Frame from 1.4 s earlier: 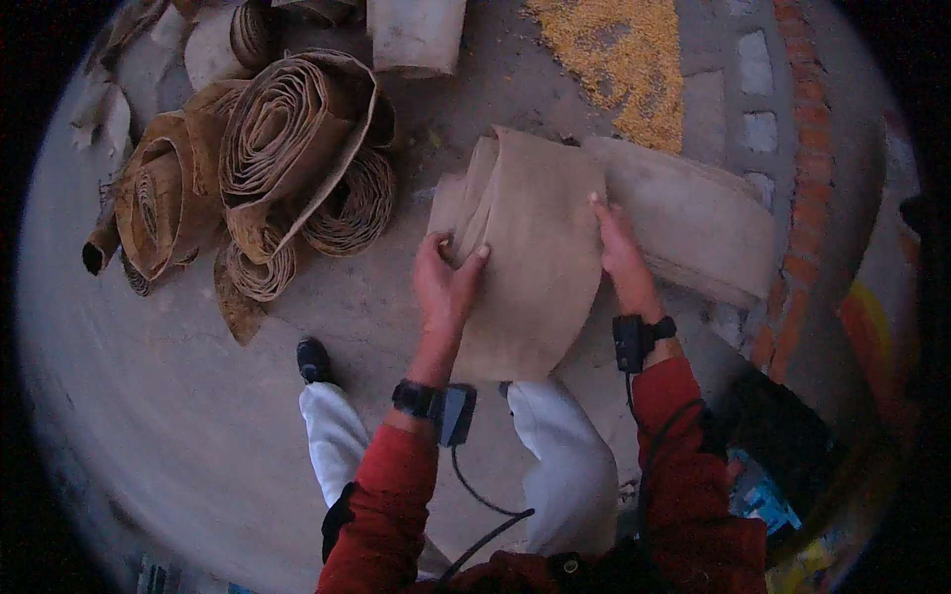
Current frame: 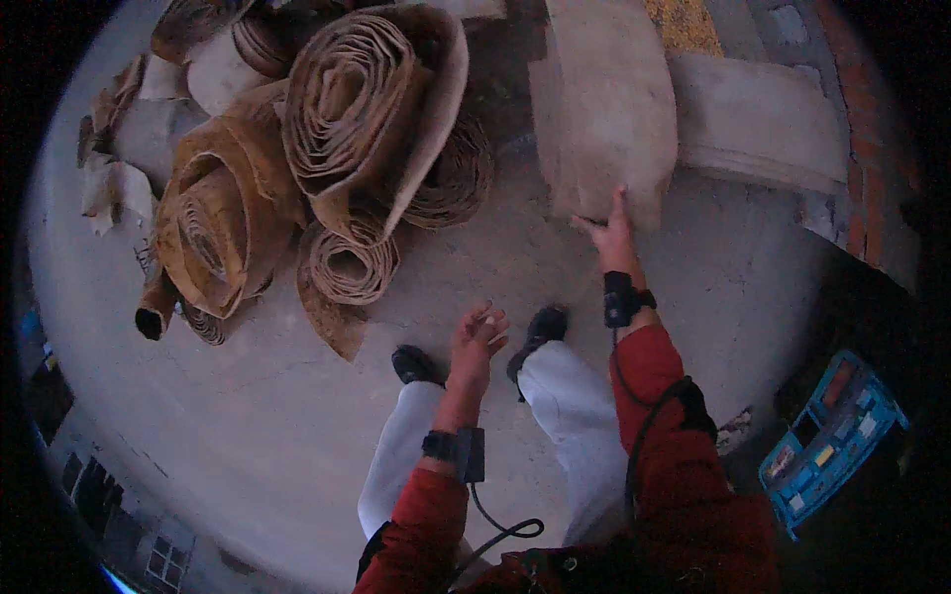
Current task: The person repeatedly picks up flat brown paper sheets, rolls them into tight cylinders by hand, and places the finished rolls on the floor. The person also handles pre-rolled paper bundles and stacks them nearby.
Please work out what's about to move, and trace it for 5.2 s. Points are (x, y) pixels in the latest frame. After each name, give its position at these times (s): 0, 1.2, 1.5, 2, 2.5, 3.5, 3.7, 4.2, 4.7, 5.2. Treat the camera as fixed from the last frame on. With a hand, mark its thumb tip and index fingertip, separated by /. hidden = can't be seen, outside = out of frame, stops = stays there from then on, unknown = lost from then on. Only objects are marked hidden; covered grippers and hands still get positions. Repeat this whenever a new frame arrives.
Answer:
loose brown paper roll with stained end: (364, 107) (378, 111) (410, 147) (432, 138) (433, 203) (454, 153) (461, 155) (474, 172) (463, 195) (441, 220)
left hand: (493, 319)/(487, 304) (345, 188)/(353, 171) (377, 212)/(388, 200) (364, 241)/(343, 213) (256, 240)/(242, 214) (510, 181)/(513, 146) (520, 183)/(522, 157) (441, 194)/(408, 161) (405, 281)/(353, 261) (399, 268)/(366, 234)
right hand: (581, 213)/(616, 184) (481, 121)/(502, 76) (474, 104)/(517, 47) (471, 117)/(523, 61) (507, 156)/(517, 114) (517, 169)/(526, 138) (536, 154)/(540, 131) (542, 160)/(522, 147) (591, 150)/(554, 120) (535, 154)/(508, 135)

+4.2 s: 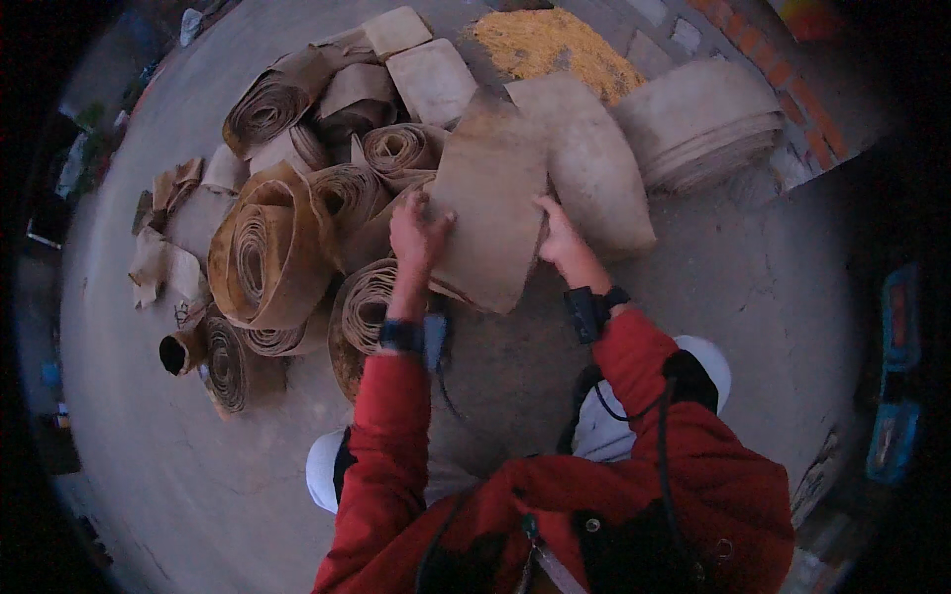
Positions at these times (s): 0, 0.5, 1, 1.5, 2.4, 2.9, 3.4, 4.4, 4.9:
loose brown paper roll with stained end: (478, 208) (463, 191) (452, 231) (444, 239) (344, 254) (230, 425) (286, 452) stops
thick tan paper roll: (456, 245) (456, 245) (456, 245) (456, 245) (456, 245) (456, 245) (456, 245) (443, 219) (453, 235)
left hand: (453, 218)/(426, 197) (422, 239)/(381, 221) (418, 247)/(393, 218) (371, 257)/(363, 248) (283, 266)/(295, 259) (197, 445)/(196, 442) (287, 441)/(267, 442) (351, 378)/(322, 378) (381, 326)/(336, 329)
right hand: (530, 193)/(516, 197) (555, 154)/(527, 151) (518, 176)/(500, 179) (503, 178)/(496, 180) (391, 177)/(392, 154) (236, 380)/(234, 358) (311, 384)/(305, 366) (405, 257)/(408, 228) (449, 277)/(457, 234)

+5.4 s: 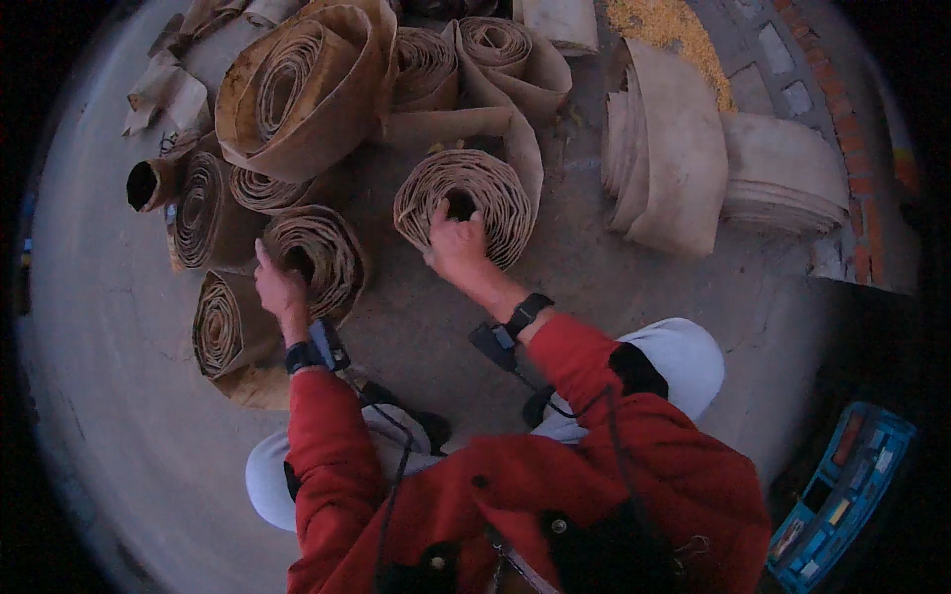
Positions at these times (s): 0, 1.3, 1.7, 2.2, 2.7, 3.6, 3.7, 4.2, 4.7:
brown paper roll with hollow core: (312, 263) (300, 286) stops
thick tan paper roll: (464, 208) (510, 270) (524, 280) (498, 296) (495, 243) (501, 286) (502, 284) (494, 286) (507, 250)
small pale paper roll: (502, 52) (502, 52) (502, 52) (502, 52) (502, 52) (499, 94) (498, 92) (521, 57) (200, 233)
left hand: (289, 268)/(258, 237) (487, 256)/(515, 211) (496, 266)/(483, 230) (484, 247)/(492, 228) (460, 198)/(457, 178) (478, 273)/(471, 244) (480, 277)/(471, 246) (494, 270)/(481, 242) (485, 256)/(481, 240)
right hand: (428, 249)/(450, 202) (527, 208)/(529, 196) (538, 220)/(539, 221) (497, 272)/(502, 214) (505, 232)/(493, 211) (503, 140)/(507, 96) (504, 138)/(506, 102) (556, 66)/(574, 62) (246, 236)/(253, 204)

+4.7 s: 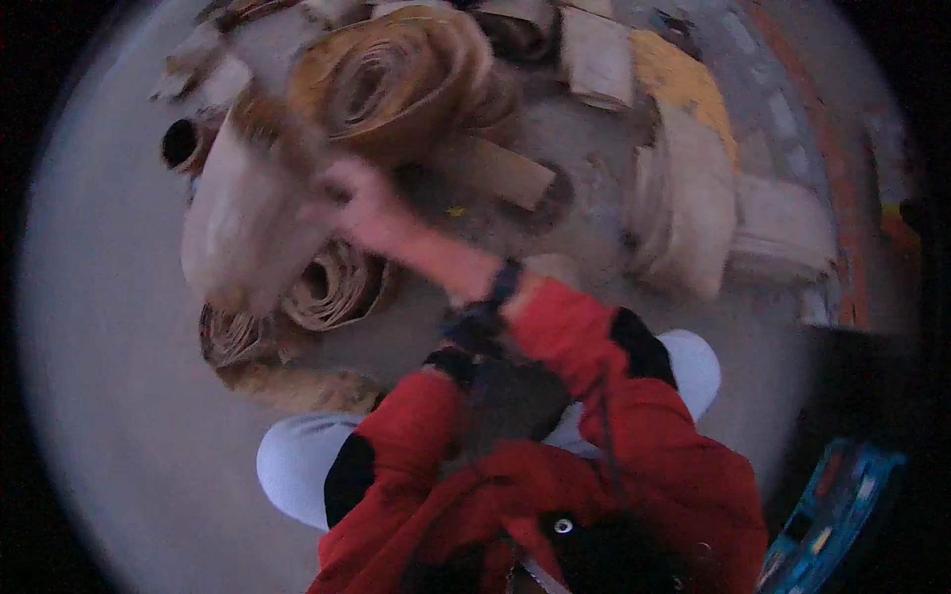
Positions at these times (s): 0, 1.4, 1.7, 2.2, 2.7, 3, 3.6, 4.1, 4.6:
thick tan paper roll: (544, 276) (521, 321) (522, 323) (637, 172) (568, 143) (580, 147) (586, 139) stops
small pale paper roll: (256, 200) (290, 237) stops
large orange-brown paper roll: (389, 83) (389, 83) (389, 83) (389, 83) (389, 83) (389, 83) (385, 81) (289, 75) (224, 139)
left hand: (521, 281)/(516, 266) (493, 310)/(443, 280) (488, 323)/(448, 289) (493, 223)/(482, 212) (466, 263)/(459, 253) (456, 265)/(448, 258) (483, 234)/(479, 226) (488, 235)/(487, 225) (431, 191)/(427, 179)
right hand: (315, 213)/(327, 184) (534, 292)/(520, 261) (521, 309)/(516, 277) (677, 153)/(681, 150) (597, 133)/(619, 137) (598, 113)/(619, 99) (417, 81)/(395, 73) (305, 34)/(291, 32) (346, 112)/(350, 61)

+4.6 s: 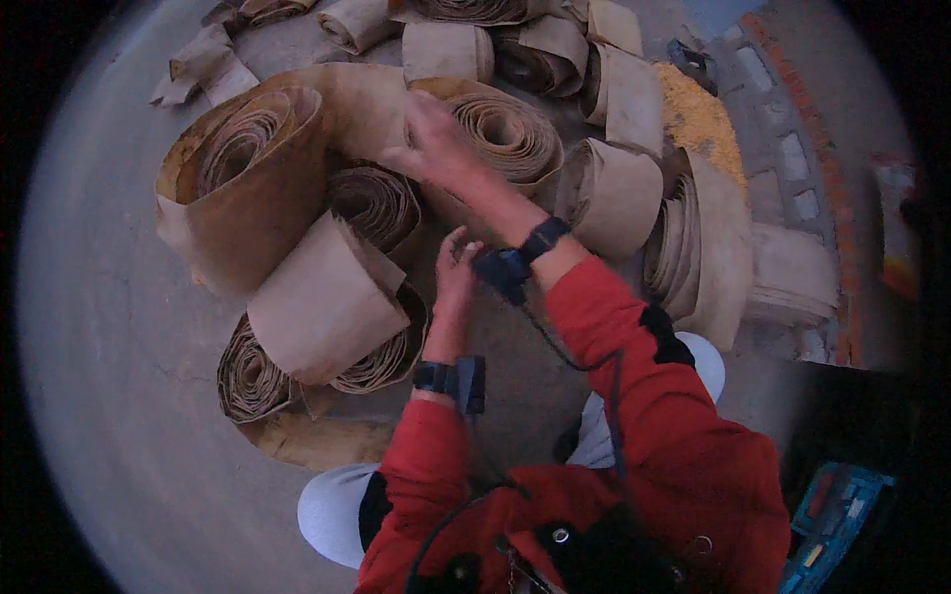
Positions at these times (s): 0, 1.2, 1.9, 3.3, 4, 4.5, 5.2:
wide tightly wound tan paper roll: (502, 141) (504, 198) (489, 193) (495, 239) (496, 234) (504, 272) (509, 305)
left hand: (472, 244)/(465, 229) (559, 338)/(561, 326) (525, 218)/(520, 186) (526, 264)/(514, 211) (510, 275)/(546, 254) (537, 338)/(556, 313) (492, 283)/(467, 263)
right hand: (392, 159)/(400, 101) (492, 227)/(501, 209) (594, 230)/(600, 222) (541, 241)/(544, 232) (573, 225)/(558, 228) (537, 277)/(559, 230) (540, 325)/(558, 296)

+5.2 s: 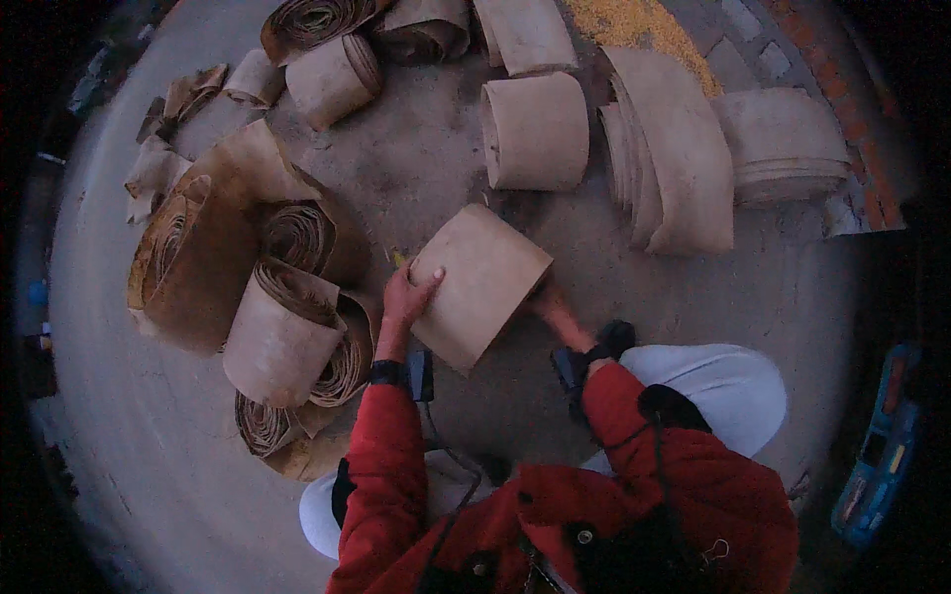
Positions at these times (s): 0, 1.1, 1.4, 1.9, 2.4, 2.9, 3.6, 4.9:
small pale paper roll: (282, 333) (282, 333) (282, 333) (282, 333) (286, 334) (385, 265) (474, 396) (473, 411)
large orange-brown paper roll: (190, 255) (190, 255) (190, 255) (190, 255) (190, 255) (206, 278) (203, 268) (357, 287)
wide tightly wound tan paper roll: (473, 287) (416, 132) stops
left hand: (438, 273)/(414, 260) (423, 180)/(405, 172) (420, 209)/(405, 206) (241, 333)/(230, 331) (260, 347)/(259, 353) (171, 300)/(152, 301) (219, 270)/(182, 246) (268, 325)/(263, 296)
right hand: (518, 295)/(530, 257) (433, 171)/(421, 132) (414, 177)/(419, 126) (350, 206)/(357, 171) (298, 300)/(305, 265) (447, 223)/(441, 204) (494, 353)/(484, 331) (373, 230)/(366, 219)

